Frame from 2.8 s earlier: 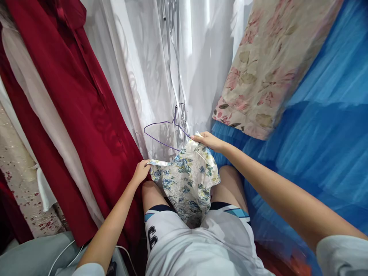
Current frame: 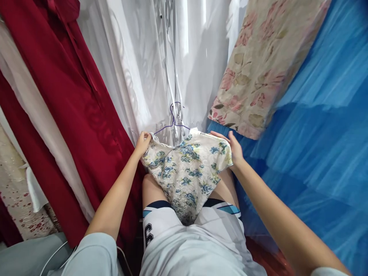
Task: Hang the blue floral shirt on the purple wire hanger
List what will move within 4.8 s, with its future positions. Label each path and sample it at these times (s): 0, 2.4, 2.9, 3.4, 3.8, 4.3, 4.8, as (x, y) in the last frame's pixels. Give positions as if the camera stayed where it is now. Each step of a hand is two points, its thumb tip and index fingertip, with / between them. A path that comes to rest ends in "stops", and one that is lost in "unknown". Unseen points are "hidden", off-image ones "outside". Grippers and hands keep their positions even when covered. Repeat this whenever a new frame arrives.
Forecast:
blue floral shirt: (187, 169) (183, 165) (182, 173) (178, 178) (187, 173) (186, 160) (187, 164)
purple wire hanger: (175, 133) (180, 123) (182, 135) (181, 136) (183, 132) stops
right hand: (221, 131)/(206, 139) (215, 145)/(215, 127) (197, 166)/(188, 150) (195, 149)/(198, 153) (188, 162)/(190, 166) (190, 160)/(190, 164) (196, 163)/(197, 162)

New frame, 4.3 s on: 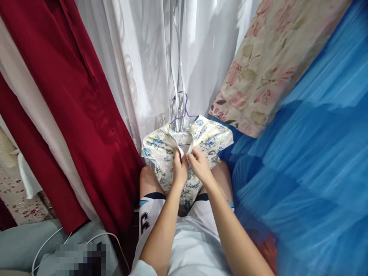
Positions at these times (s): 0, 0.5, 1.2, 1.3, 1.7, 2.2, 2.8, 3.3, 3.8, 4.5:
blue floral shirt: (185, 153) (185, 158) (184, 157) (184, 156) (183, 157) (183, 159) (188, 161) (182, 160) (191, 162) (188, 189)
left hand: (186, 155)/(186, 151) (181, 169)/(179, 163) (181, 176)/(179, 168) (183, 176)/(182, 169) (182, 177)/(184, 172) (178, 183)/(180, 184) (181, 137)/(182, 130) (148, 118)/(152, 123) (165, 157)/(168, 158) (191, 158)/(186, 148)
right hand: (188, 154)/(189, 157) (194, 158)/(195, 156) (188, 168)/(188, 170) (187, 171)/(187, 172) (184, 172)/(186, 169) (184, 139)/(191, 137) (188, 133)/(196, 136) (186, 155)/(192, 156) (194, 162)/(206, 147) (185, 179)/(184, 174)

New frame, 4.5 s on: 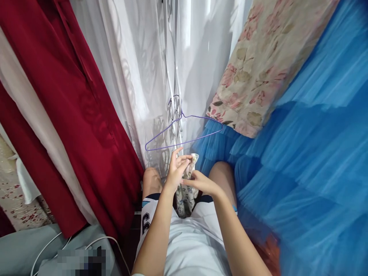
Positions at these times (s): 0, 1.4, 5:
blue floral shirt: (186, 192) (189, 174) hidden
left hand: (188, 161)/(183, 151) (152, 171)/(152, 169) unknown
right hand: (183, 181)/(182, 176) (206, 141)/(209, 143) (219, 233)/(205, 186)

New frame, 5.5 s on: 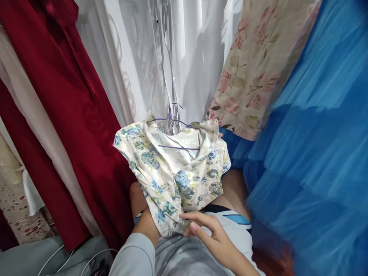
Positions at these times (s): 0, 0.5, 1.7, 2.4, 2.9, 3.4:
blue floral shirt: (173, 172) (170, 173) (177, 171) (176, 176) (181, 167) (188, 192)
right hand: (191, 226)/(181, 221) (180, 181)/(183, 184) (171, 139)/(172, 146) (172, 141)/(177, 147) (173, 168)/(177, 173) (184, 192)/(184, 187)

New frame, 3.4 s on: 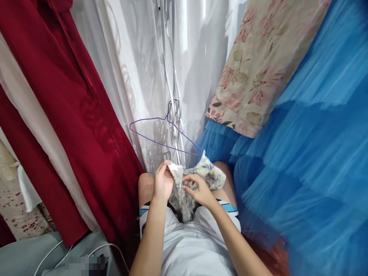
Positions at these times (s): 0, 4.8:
blue floral shirt: (189, 188) (179, 167)
right hand: (184, 188)/(184, 183) (184, 152)/(183, 164)

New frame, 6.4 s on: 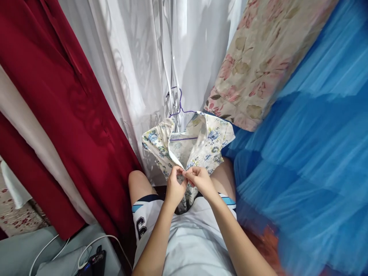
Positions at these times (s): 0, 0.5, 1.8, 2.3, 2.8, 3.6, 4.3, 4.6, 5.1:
blue floral shirt: (187, 153) (179, 157) (187, 167) (196, 176) (186, 192) (188, 175) (180, 171) (177, 172) (166, 167)
left hand: (186, 177)/(185, 173) (184, 185)/(190, 184) unknown
right hand: (183, 173)/(188, 179) (185, 129)/(188, 134) (192, 153)/(194, 160) (194, 156)/(196, 153) (186, 172)/(185, 176) (194, 141)/(193, 135) (192, 144)/(198, 149) (192, 143)/(196, 148) (187, 145)/(194, 150)

